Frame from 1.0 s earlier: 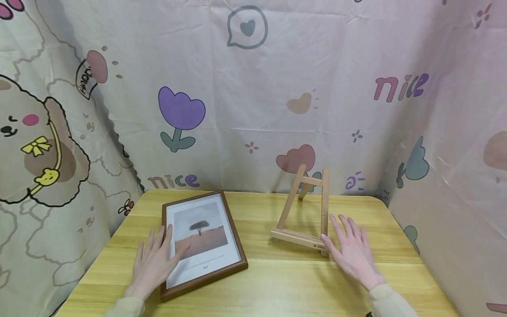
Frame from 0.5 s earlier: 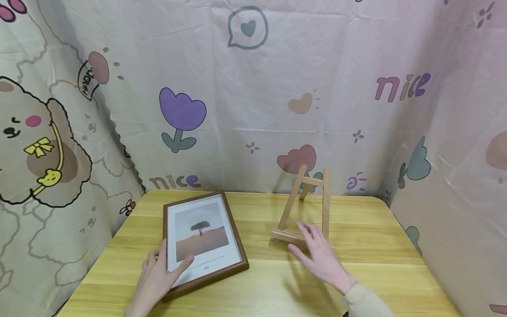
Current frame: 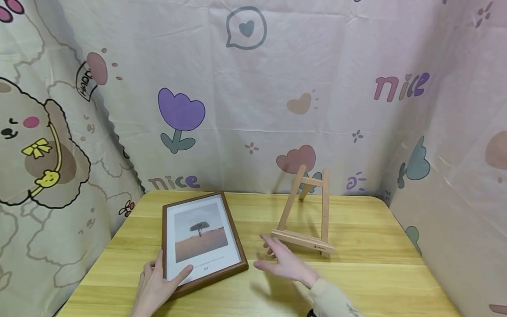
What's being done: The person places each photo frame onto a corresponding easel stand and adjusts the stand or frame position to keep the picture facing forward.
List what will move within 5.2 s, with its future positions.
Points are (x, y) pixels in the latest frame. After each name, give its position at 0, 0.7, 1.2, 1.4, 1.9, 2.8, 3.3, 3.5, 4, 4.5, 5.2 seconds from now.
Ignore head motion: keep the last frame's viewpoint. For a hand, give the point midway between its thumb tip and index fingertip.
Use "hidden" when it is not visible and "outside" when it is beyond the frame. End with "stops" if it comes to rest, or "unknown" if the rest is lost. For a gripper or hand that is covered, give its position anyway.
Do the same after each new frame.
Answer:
wooden photo frame with tree picture: (201, 240) (202, 240) (202, 241) (202, 240) (202, 240) (202, 240) (201, 238) (200, 237) (200, 234) (200, 231) (200, 222)
left hand: (167, 260) (165, 271) (164, 273) (165, 273) (166, 273) (165, 273) (164, 273) (164, 272) (164, 269) (164, 268) (163, 264)
right hand: (252, 251) (233, 258) (231, 259) (230, 260) (230, 258) (230, 259) (231, 259) (231, 258) (226, 254) (227, 252) (230, 247)

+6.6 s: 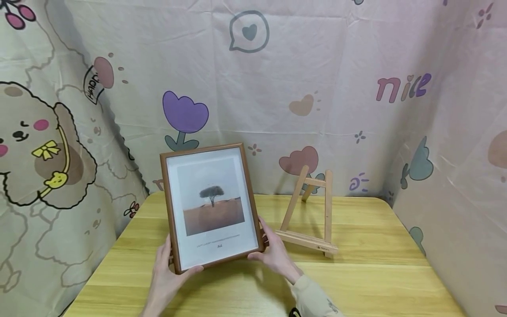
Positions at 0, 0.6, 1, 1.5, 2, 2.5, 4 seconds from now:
wooden photo frame with tree picture: (212, 207) (228, 201) (239, 199) (253, 195) (269, 192) (283, 192) (313, 186)
left hand: (178, 250) (192, 246) (203, 242) (218, 237) (234, 232) (248, 228) (274, 215)
right hand: (248, 238) (262, 236) (273, 236) (287, 235) (301, 235) (315, 236) (339, 232)

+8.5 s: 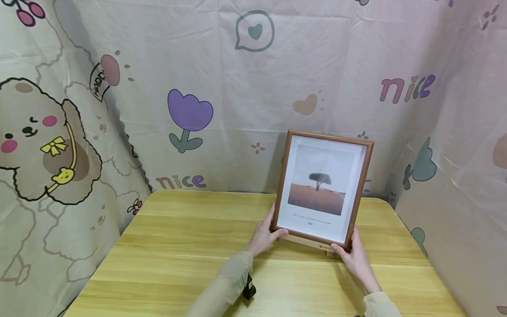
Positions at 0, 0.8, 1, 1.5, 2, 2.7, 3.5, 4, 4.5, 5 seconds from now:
wooden photo frame with tree picture: (318, 189) (318, 189) (317, 189) (313, 189) (309, 189) (304, 187) (297, 186) (293, 185) (289, 184) (286, 183)
small wooden easel stand: (307, 243) (306, 243) (306, 243) (303, 242) (300, 241) (295, 241) (291, 239) (287, 238) (284, 238) (282, 238)
left hand: (277, 217) (276, 217) (276, 217) (272, 217) (268, 217) (264, 217) (259, 218) (255, 218) (251, 217) (249, 218)
right hand: (338, 234) (338, 233) (338, 233) (334, 232) (330, 230) (326, 229) (320, 227) (316, 226) (312, 225) (308, 223)

